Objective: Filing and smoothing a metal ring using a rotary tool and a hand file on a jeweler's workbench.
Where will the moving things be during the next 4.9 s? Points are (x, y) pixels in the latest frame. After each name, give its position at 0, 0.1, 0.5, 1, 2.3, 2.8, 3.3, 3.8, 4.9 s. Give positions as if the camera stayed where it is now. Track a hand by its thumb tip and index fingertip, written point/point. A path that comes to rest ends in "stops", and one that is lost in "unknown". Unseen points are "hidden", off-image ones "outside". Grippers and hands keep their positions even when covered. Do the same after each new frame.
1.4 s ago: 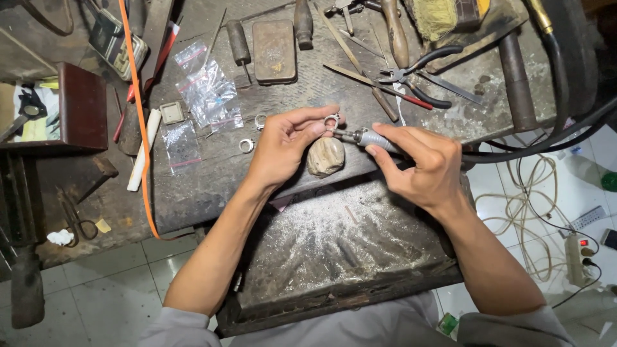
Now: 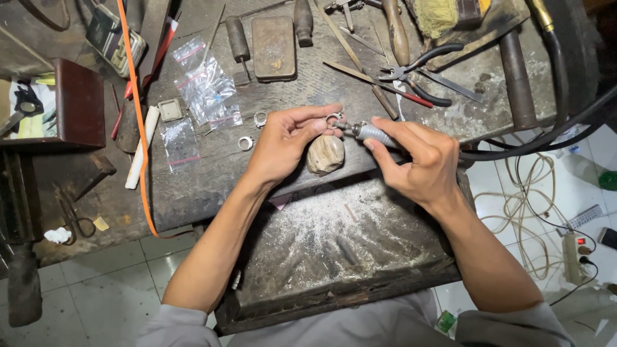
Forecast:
right hand: (369, 138)/(372, 124) (370, 136)/(374, 120) (371, 137)/(376, 121) (368, 143)/(373, 129) (378, 134)/(384, 119) (372, 136)/(377, 121) stops

